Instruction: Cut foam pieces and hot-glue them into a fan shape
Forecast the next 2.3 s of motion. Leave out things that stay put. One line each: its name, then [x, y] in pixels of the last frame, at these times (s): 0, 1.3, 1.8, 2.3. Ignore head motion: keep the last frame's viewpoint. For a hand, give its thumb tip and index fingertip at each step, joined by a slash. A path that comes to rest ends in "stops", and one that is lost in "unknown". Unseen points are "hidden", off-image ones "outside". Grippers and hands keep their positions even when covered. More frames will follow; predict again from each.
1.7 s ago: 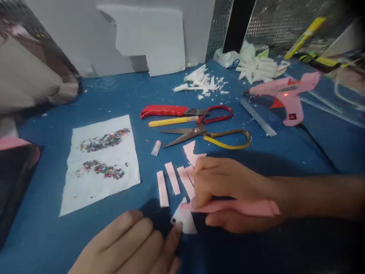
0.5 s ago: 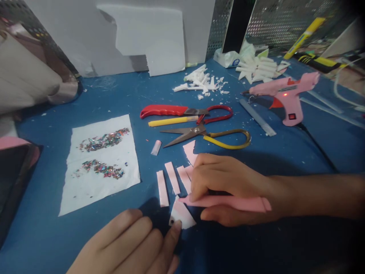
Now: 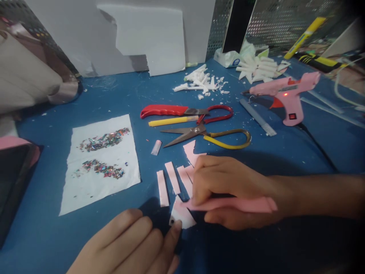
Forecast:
pink highlighter marker: [231, 204] [229, 211] [230, 206] [244, 206]
left hand: [166, 241]/[178, 229] [166, 241]/[177, 230] [166, 240]/[176, 230] [166, 248]/[178, 234]
right hand: [204, 227]/[208, 213] [205, 250]/[199, 218] [212, 251]/[210, 221] [217, 230]/[223, 218]

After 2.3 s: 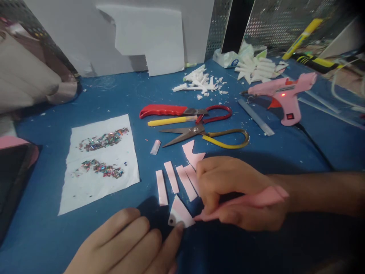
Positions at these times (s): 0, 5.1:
pink highlighter marker: [242, 204] [232, 221]
right hand: [215, 227]/[221, 216] [215, 261]/[215, 233]

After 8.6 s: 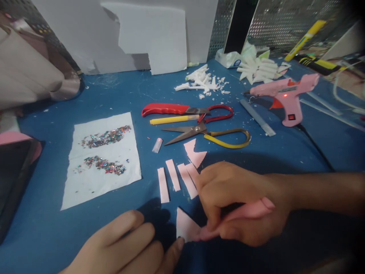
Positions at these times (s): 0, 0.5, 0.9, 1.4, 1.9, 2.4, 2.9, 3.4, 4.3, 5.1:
pink highlighter marker: [233, 217] [237, 214] [237, 213] [237, 209] [230, 212] [232, 211] [220, 202] [238, 208] [216, 195] [225, 198]
right hand: [220, 248]/[221, 231] [217, 238]/[224, 227] [218, 237]/[225, 227] [216, 228]/[222, 225] [214, 239]/[216, 225] [218, 240]/[219, 228] [205, 222]/[207, 215] [217, 223]/[220, 227] [203, 189]/[211, 204] [210, 183]/[216, 210]

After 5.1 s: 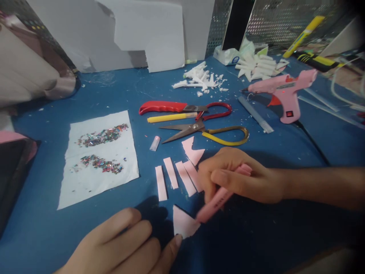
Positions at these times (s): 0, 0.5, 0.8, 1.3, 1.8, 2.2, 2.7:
pink highlighter marker: [222, 195] [223, 195] [216, 185] [215, 189] [219, 191] [221, 193] [218, 189]
right hand: [207, 180]/[213, 207] [207, 176]/[218, 204] [208, 165]/[212, 197] [205, 175]/[212, 198] [207, 173]/[217, 204] [207, 169]/[216, 203] [206, 169]/[215, 201]

